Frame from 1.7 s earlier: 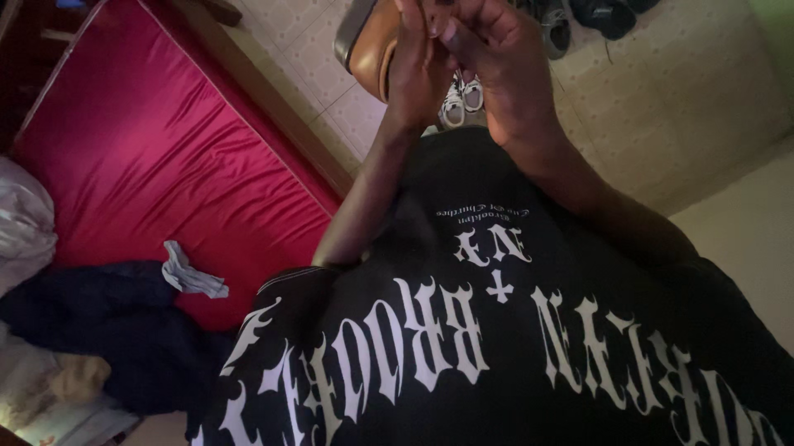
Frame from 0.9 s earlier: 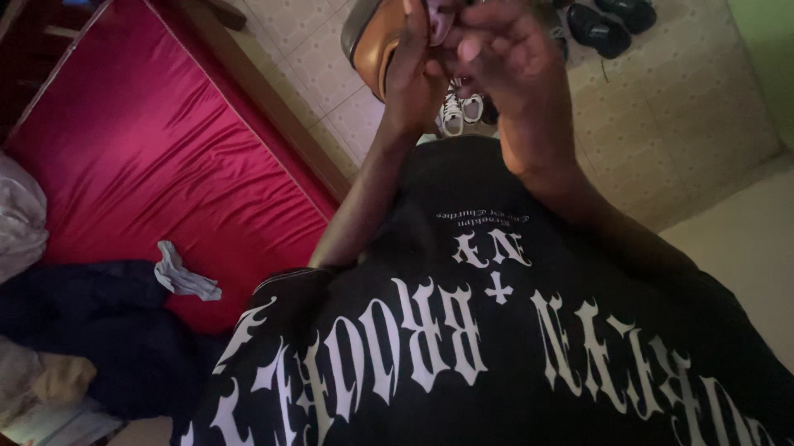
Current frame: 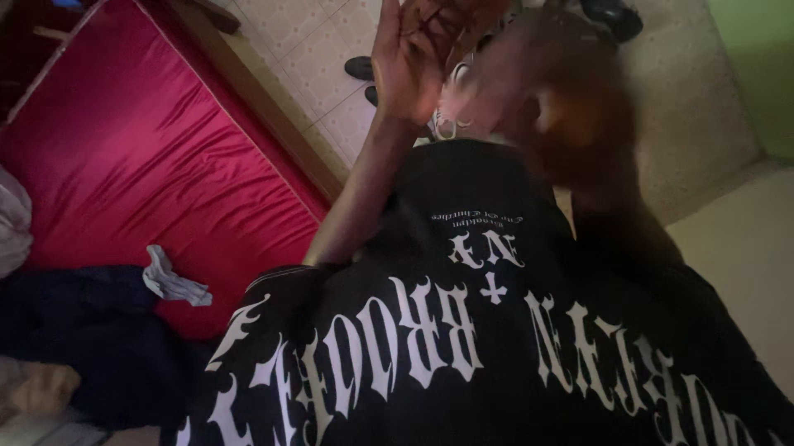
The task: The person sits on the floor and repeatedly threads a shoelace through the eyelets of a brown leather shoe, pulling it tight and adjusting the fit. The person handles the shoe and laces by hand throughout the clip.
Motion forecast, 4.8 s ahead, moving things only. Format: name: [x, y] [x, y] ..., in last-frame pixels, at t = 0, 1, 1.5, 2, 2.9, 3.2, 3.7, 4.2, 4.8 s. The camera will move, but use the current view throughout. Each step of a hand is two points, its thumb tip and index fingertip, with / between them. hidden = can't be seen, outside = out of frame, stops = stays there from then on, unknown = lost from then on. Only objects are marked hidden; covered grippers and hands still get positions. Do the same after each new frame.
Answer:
tan leather lace-up shoe: [447, 19] [391, 22] [369, 60] [352, 91] [365, 82] [387, 62] [397, 40] [392, 38] [394, 50]
left hand: outside/[446, 6] outside/[369, 1] unknown
right hand: [486, 115]/[475, 89] [528, 141]/[520, 147] [427, 51]/[430, 40] [420, 75]/[423, 65] [417, 99]/[420, 82] [436, 71]/[433, 63] [415, 75]/[429, 63] [522, 26]/[506, 17] [409, 83]/[418, 69]

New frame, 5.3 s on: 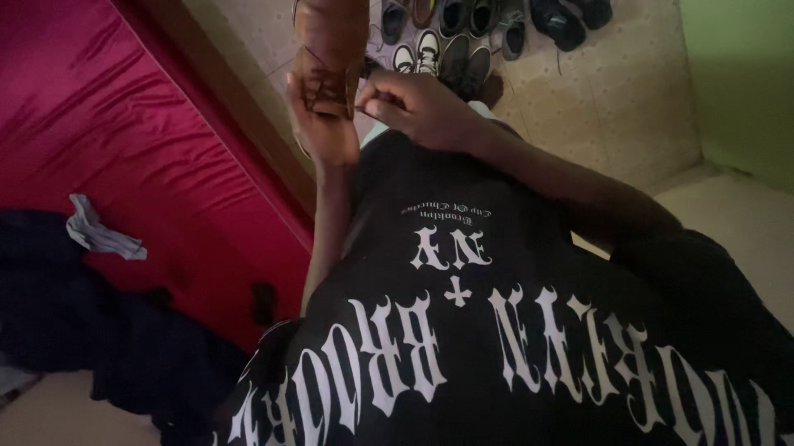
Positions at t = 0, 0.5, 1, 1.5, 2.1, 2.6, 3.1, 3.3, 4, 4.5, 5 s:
tan leather lace-up shoe: [331, 52] outside outside outside outside outside outside outside outside hidden hidden
left hand: [292, 88]/[310, 67] [271, 22]/[289, 15] outside outside [405, 52]/[401, 55] [409, 29]/[408, 10] [365, 30]/[375, 29] [374, 21]/[384, 18] [366, 57]/[376, 50] [334, 101]/[340, 92] [362, 80]/[368, 73]
right hand: [369, 107]/[363, 104] [397, 26]/[388, 2] [433, 53]/[431, 61] [441, 79]/[438, 82] [433, 57]/[427, 58] [469, 14]/[460, 7] outside outside outside outside outside

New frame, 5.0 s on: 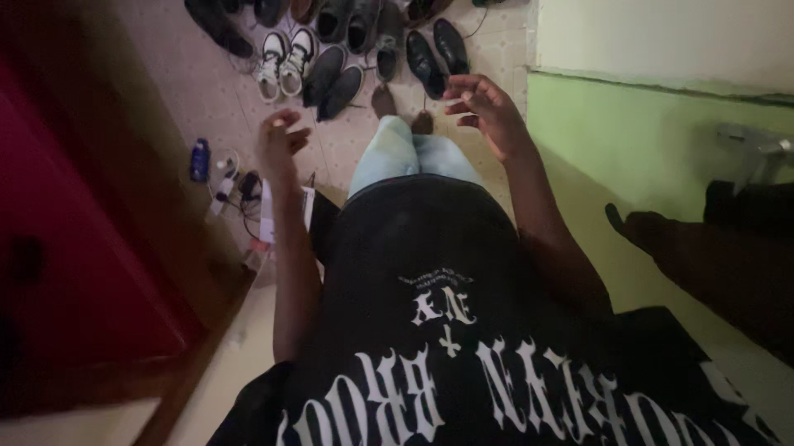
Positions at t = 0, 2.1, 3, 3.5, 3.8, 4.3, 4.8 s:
glossy dark brown leather shoe: outside outside hidden hidden hidden outside [411, 47]
loose dark shoelace: hidden hidden [469, 38] [486, 47] [478, 49] [491, 87] [491, 88]
left hand: [279, 122]/[288, 114] outside [426, 45]/[430, 47] unknown
right hand: [466, 94]/[456, 82] [476, 37]/[468, 38] [498, 9]/[484, 16] [504, 24]/[492, 26] [486, 38]/[479, 44] [499, 88]/[492, 82] [482, 96]/[470, 97]

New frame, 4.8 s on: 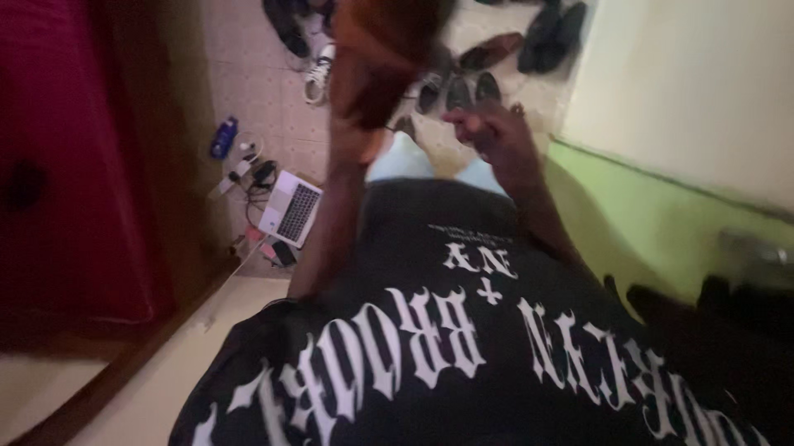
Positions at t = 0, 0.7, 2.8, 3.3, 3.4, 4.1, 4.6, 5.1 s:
glossy dark brown leather shoe: [387, 50] outside [423, 30] [400, 54] [395, 56] [397, 53] [401, 18] [394, 20]
loose dark shoelace: [481, 129] [483, 101] hidden hidden hidden [461, 44] [466, 40] hidden
left hand: [366, 98]/[362, 65] [399, 47]/[393, 10] [432, 70]/[436, 45] [416, 58]/[418, 34] [418, 63]/[421, 37] [423, 70]/[427, 61] [429, 48]/[430, 33] [425, 63]/[426, 64]
right hand: [468, 120]/[452, 122] [503, 82]/[495, 75] [516, 54]/[516, 55] [478, 51]/[482, 52] [468, 48]/[474, 48] [466, 32]/[476, 28] [445, 43]/outside [448, 27]/[448, 5]

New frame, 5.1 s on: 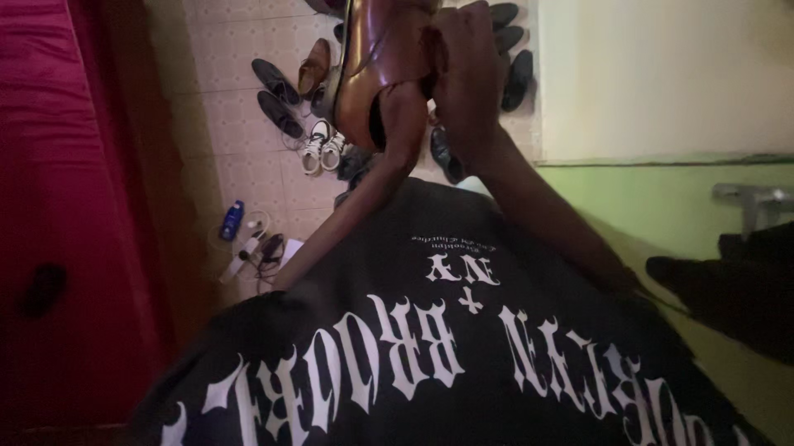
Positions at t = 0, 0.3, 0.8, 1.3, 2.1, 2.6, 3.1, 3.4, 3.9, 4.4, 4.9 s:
glossy dark brown leather shoe: [387, 59] [384, 68] [376, 65] [375, 66] [406, 52] [384, 57] [381, 53] [398, 48] [385, 49] [392, 13] [405, 20]
loose dark shoelace: hidden hidden hidden hidden [461, 105] [439, 75] [463, 33] [481, 16] outside outside outside
left hand: [418, 93]/[419, 95] [410, 79]/[414, 79] [415, 81]/[420, 79] [418, 78]/[423, 76] [415, 83]/[418, 81] [410, 93]/[412, 88] [421, 90]/[418, 82] [432, 93]/[430, 74] [443, 105]/[433, 86] [402, 64]/[422, 18] [402, 41]/[434, 8]
right hand: [433, 45]/[430, 24] [433, 56]/[432, 54] [411, 60]/[414, 45] [421, 51]/[428, 34] [474, 60]/[480, 54] [446, 74]/[439, 67] [451, 61]/[448, 36] [447, 43]/[448, 28] [444, 20]/[445, 4] [460, 11]/outside [469, 7]/outside

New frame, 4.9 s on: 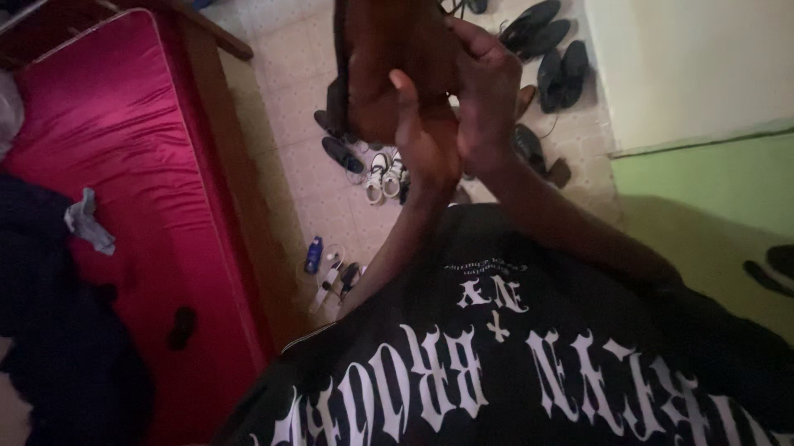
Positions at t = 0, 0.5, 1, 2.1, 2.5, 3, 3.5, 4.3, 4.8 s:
glossy dark brown leather shoe: [395, 64] [385, 84] [420, 87] [423, 116] [429, 118] [438, 122] [487, 103] [521, 29] [497, 41]
left hand: [394, 83]/[422, 46] [391, 100]/[414, 71] [417, 123]/[446, 106] [348, 99]/[384, 75] [356, 95]/[395, 67] [362, 100]/[397, 78] [418, 80]/[454, 64] [450, 31]/[481, 8] [431, 60]/[449, 29]
right hand: [447, 39]/[442, 19] [452, 79]/[428, 51] [459, 88]/[447, 69] [471, 132]/[457, 129] [484, 129]/[477, 135] [459, 110]/[436, 95] [497, 91]/[482, 82] [545, 1]/[529, 1] [527, 14]/outside

